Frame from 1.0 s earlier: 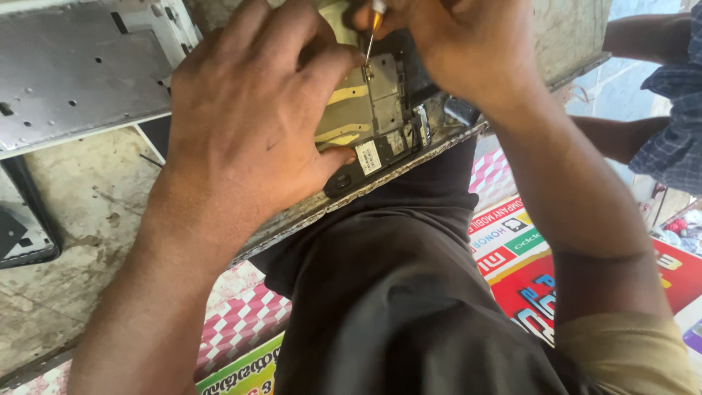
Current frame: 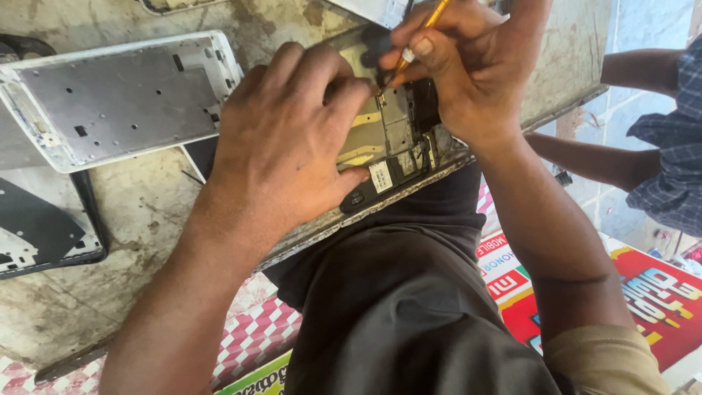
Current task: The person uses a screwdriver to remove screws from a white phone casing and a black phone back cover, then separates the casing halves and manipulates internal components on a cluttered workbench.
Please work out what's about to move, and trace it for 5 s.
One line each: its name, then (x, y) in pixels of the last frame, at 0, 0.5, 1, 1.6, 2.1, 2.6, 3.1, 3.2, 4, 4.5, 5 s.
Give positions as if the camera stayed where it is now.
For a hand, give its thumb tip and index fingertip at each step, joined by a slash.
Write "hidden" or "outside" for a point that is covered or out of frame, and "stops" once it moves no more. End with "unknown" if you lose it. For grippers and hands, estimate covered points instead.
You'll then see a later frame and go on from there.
orange precision screwdriver: (418, 42) (414, 43) (400, 47) (422, 100) (434, 93) (461, 129) (455, 125) (458, 122) (464, 120) (426, 91) (425, 95)
tiny metal phone part: (382, 99) (382, 99) (382, 99) hidden hidden (414, 134) hidden hidden hidden hidden hidden
left hand: (360, 176)/(352, 92) (364, 173)/(358, 89) (365, 172)/(373, 92) (363, 174)/(364, 89) (387, 169)/(369, 98) (408, 136)/(397, 128) (400, 136)/(392, 131) (399, 131)/(393, 129) (398, 135)/(397, 139) (375, 155)/(353, 97) (375, 154)/(351, 99)
right hand: (424, 29)/outside (422, 27)/outside (401, 17)/(399, 22) (408, 102)/(413, 76) (405, 112)/(423, 94) (419, 139)/(429, 128) (417, 146)/(420, 134) (415, 145)/(421, 129) (424, 151)/(430, 140) (398, 110)/(405, 93) (400, 96)/(407, 85)

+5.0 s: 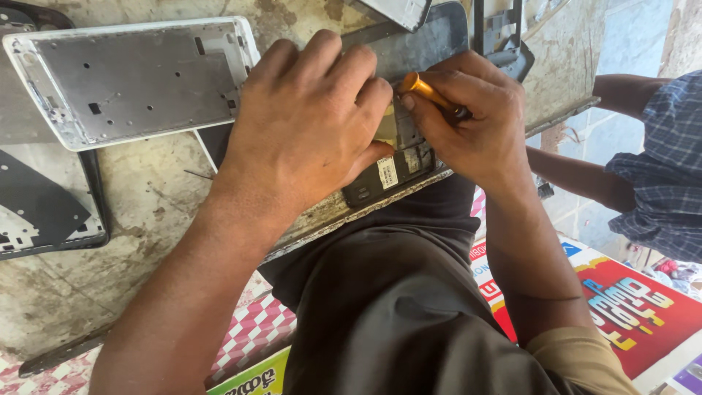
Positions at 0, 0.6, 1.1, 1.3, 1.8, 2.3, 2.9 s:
orange precision screwdriver: (434, 97) (435, 104) (427, 98) (421, 106) (475, 85) (472, 107) (442, 159)
right hand: (410, 96)/(417, 86) (416, 98)/(418, 80) (401, 99)/(410, 79) (411, 100)/(411, 78) (447, 101)/(432, 103) (468, 96)/(455, 91) (430, 148)/(428, 132)

